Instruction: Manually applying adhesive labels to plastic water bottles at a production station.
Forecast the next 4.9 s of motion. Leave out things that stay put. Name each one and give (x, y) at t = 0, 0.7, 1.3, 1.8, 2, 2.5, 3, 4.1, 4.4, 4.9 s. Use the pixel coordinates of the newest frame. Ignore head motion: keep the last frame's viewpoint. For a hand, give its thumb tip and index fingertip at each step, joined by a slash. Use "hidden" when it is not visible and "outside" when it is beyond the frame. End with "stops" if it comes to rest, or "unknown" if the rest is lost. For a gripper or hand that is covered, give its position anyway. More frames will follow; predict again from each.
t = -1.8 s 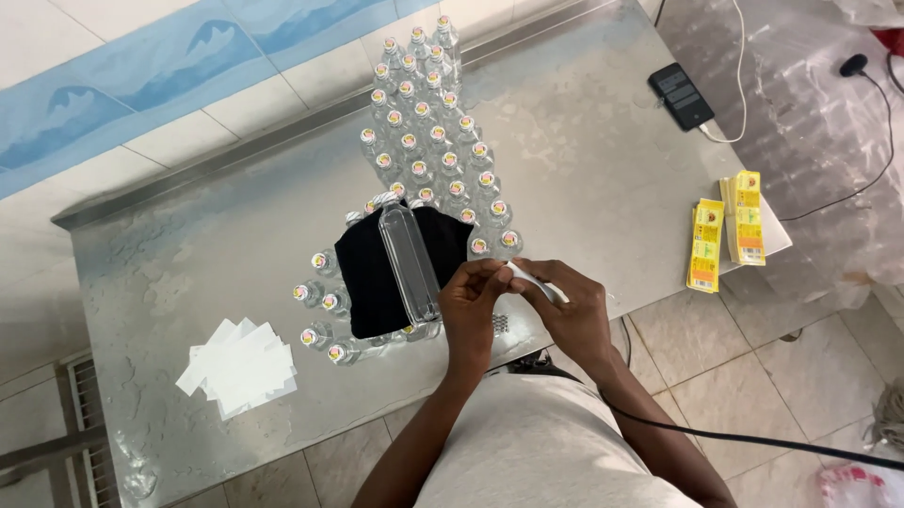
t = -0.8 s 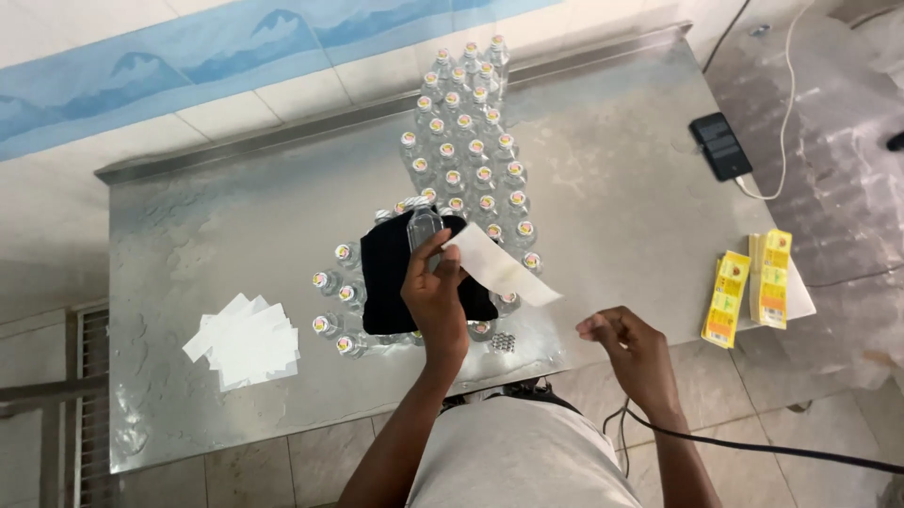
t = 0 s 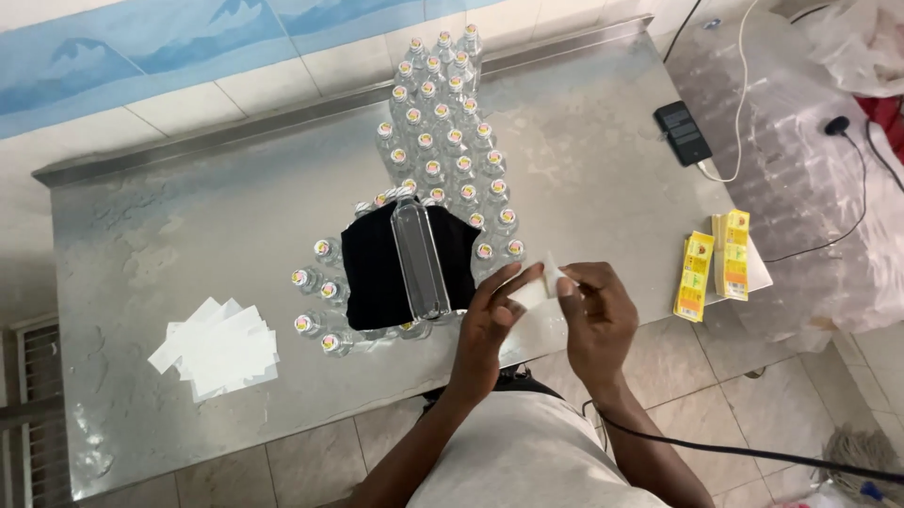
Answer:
clear plastic water bottle: (420, 257) (420, 257) (420, 257) (420, 257) (420, 257) (420, 257) (420, 257) (433, 244) (469, 249) (529, 257)
yellow adhesive label: (537, 288) (409, 300) (424, 261) (414, 307) (424, 282) (431, 287) (431, 288) (489, 257) (528, 248) (572, 279)
white label backing paper: hidden (302, 326) (227, 359) (227, 359) (227, 359) (227, 359) (227, 359) hidden hidden hidden
left hand: (491, 305)/(511, 264) (228, 336)/(268, 309) (240, 325)/(250, 322) (375, 301)/(378, 290) (391, 294)/(387, 286) (400, 292)/(387, 286) (405, 293)/(397, 292) (425, 222)/(385, 194) (471, 222)/(431, 218) (548, 240)/(500, 221)
right hand: (572, 276)/(572, 272) (459, 312)/(458, 299) (484, 302)/(471, 302) (479, 320)/(472, 309) (485, 318)/(477, 290) (443, 282)/(449, 291) (442, 285)/(452, 281) (488, 304)/(510, 240) (507, 282)/(525, 235) (550, 309)/(544, 258)

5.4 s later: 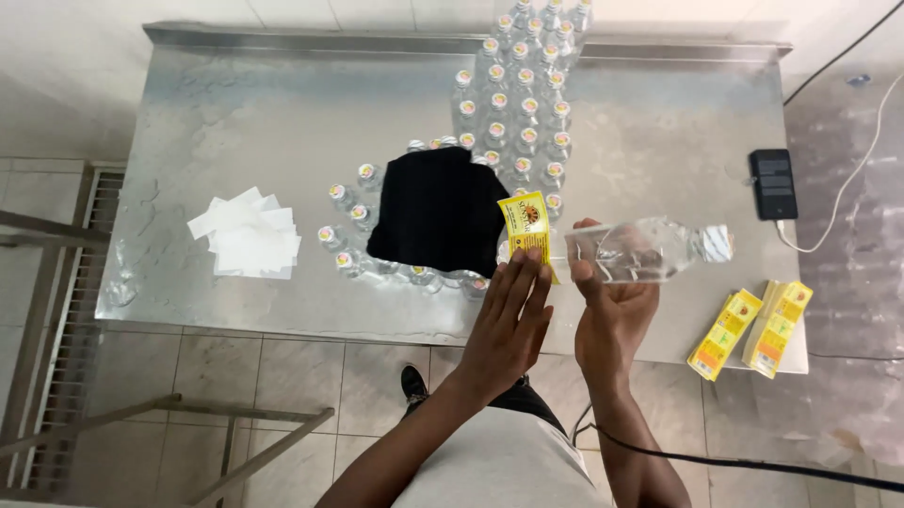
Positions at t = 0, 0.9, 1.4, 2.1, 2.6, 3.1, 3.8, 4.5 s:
clear plastic water bottle: (629, 251) outside outside hidden hidden hidden hidden hidden
clear plastic water bottle: (581, 17) (581, 17) (581, 17) (581, 17) (589, 12) (618, 22) (461, 191) (463, 190)
yellow adhesive label: (530, 233) (191, 500) outside hidden hidden hidden hidden hidden
left hand: (552, 305)/(545, 265) (208, 492)/(178, 501) outside (239, 375)/(222, 380) unknown
right hand: (568, 264)/(606, 230) (220, 498)/(183, 445) (325, 413)/(318, 356) (572, 235)/(577, 224) (589, 1)/outside (620, 7)/outside (462, 134)/(479, 147) (702, 384)/(706, 345)

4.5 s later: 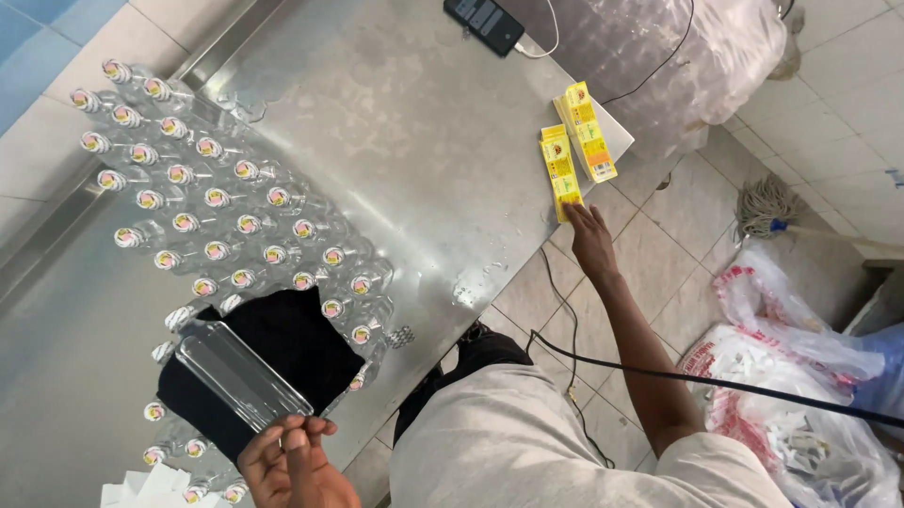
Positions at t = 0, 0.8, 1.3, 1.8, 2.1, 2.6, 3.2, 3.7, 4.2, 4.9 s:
yellow adhesive label: (561, 172) (459, 299) (396, 309) (391, 304) (407, 306) (362, 308) (410, 282) (402, 300) (393, 284) (356, 313)
white label backing paper: hidden hidden hidden hidden hidden hidden hidden hidden (170, 482) (100, 467)
left hand: (290, 433)/(274, 434) (399, 330)/(397, 320) (343, 356)/(335, 344) (354, 363)/(343, 343) (361, 359)/(347, 332) (278, 368)/(245, 347) (337, 385)/(332, 350) (312, 397)/(329, 360) outside (278, 498)/(242, 478)
right hand: (584, 229)/(561, 201) (404, 351)/(377, 289) (349, 381)/(336, 350) (351, 362)/(344, 345) (359, 347)/(355, 338) (399, 341)/(403, 327) (407, 307)/(405, 304) (343, 394)/(329, 393) (357, 353)/(353, 341) (309, 435)/(303, 418)

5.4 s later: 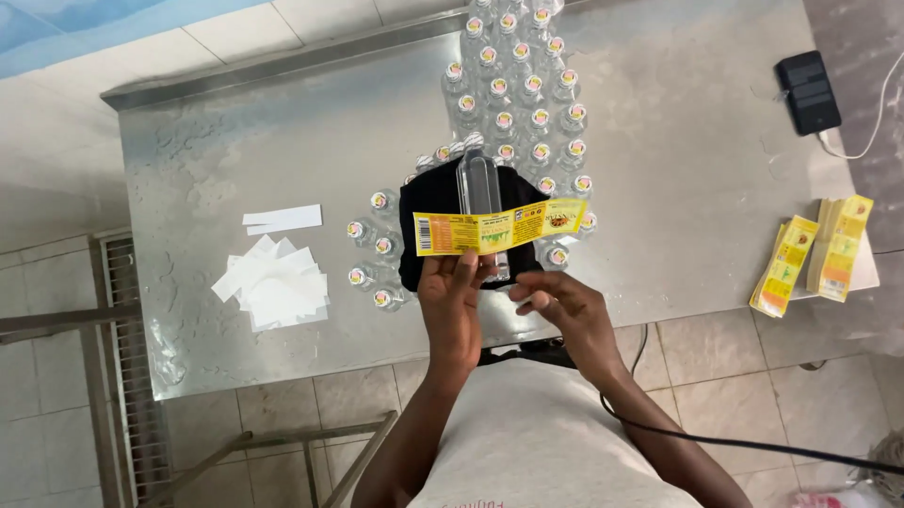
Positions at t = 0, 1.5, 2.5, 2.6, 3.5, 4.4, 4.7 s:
clear plastic water bottle: (482, 205) (482, 205) (482, 205) (482, 205) (508, 207) (575, 258) (582, 270)
yellow adhesive label: (499, 229) (497, 249) (489, 251) (489, 251) (531, 272) (665, 276) (645, 300)
left hand: (476, 253)/(462, 240) (476, 257)/(458, 249) (470, 258)/(456, 245) (470, 256)/(455, 240) (438, 263)/(431, 224) (593, 238)/(527, 221) (596, 249)/(534, 218)
right hand: (537, 290)/(522, 277) (515, 253)/(521, 251) (500, 255)/(515, 252) (498, 255)/(517, 254) (543, 293)/(581, 224) (617, 297)/(629, 220) (636, 310)/(611, 253)

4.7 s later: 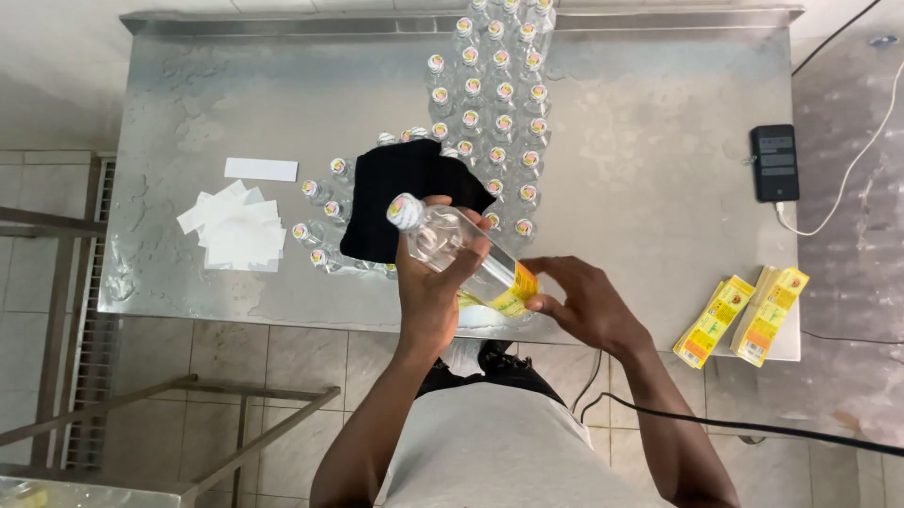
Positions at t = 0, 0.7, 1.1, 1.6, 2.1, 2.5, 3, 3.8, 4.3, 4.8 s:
clear plastic water bottle: (459, 254) (371, 321) (198, 447) (133, 503) outside outside hidden hidden hidden hidden
clear plastic water bottle: (523, 230) (523, 230) (523, 230) hidden hidden hidden hidden hidden (508, 248) (501, 239)
yellow adhesive label: (508, 294) (295, 289) (161, 396) (157, 481) outside outside hidden hidden hidden hidden
left hand: (478, 239)/(437, 201) (366, 323)/(332, 289) (264, 370)/(214, 354) (182, 459)/(160, 472) outside outside (106, 448)/(106, 440) (533, 330)/(553, 252) (500, 249)/(519, 234) (470, 212)/(476, 191)
right hand: (512, 308)/(513, 255) (352, 318)/(410, 264) (210, 468)/(197, 418) (212, 426)/(169, 392) (231, 400)/(212, 375) (243, 394)/(226, 368) (279, 379)/(268, 356) (579, 338)/(528, 284) (678, 364)/(690, 335) (715, 363)/(714, 346)

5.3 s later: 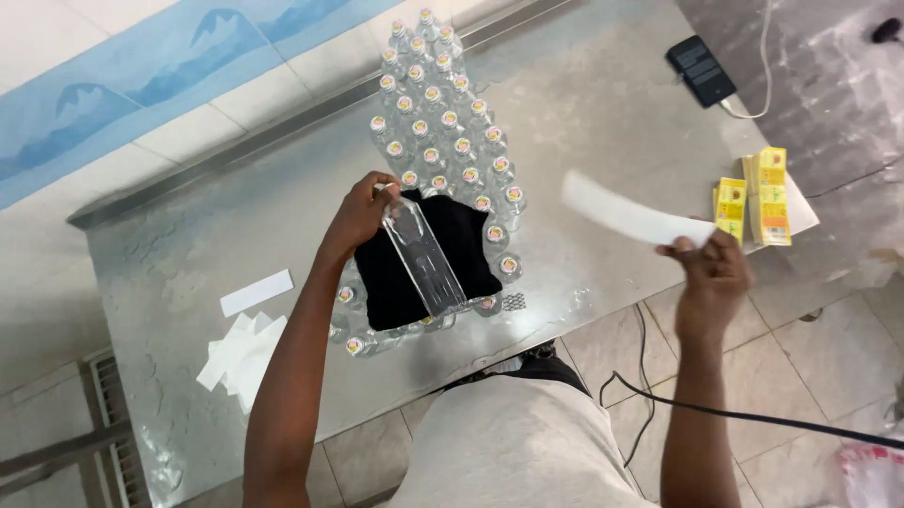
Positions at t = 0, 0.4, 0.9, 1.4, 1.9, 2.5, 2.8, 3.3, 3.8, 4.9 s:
yellow adhesive label: (636, 217) (572, 240) (541, 233) (548, 248) (492, 261) (502, 265) (477, 272) (372, 287) (364, 267) (459, 285)
white label backing paper: hidden hidden hidden hidden hidden hidden hidden (308, 315) (252, 368) (257, 350)
left hand: (394, 183)/(398, 185) (440, 196)/(434, 178) (516, 235)/(517, 221) (521, 252)/(522, 245) (457, 233)/(457, 224) (469, 299)/(472, 258) (425, 299)/(444, 272) (273, 317)/(293, 306) (209, 374)/(212, 373) (428, 291)/(423, 288)
right hand: (687, 237)/(697, 233) (599, 220)/(612, 183) (534, 236)/(536, 206) (552, 235)/(550, 228) (569, 247)/(566, 230) (508, 264)/(512, 257) (446, 305)/(441, 297) (403, 295)/(403, 286) (400, 294)/(401, 288) (489, 278)/(483, 274)

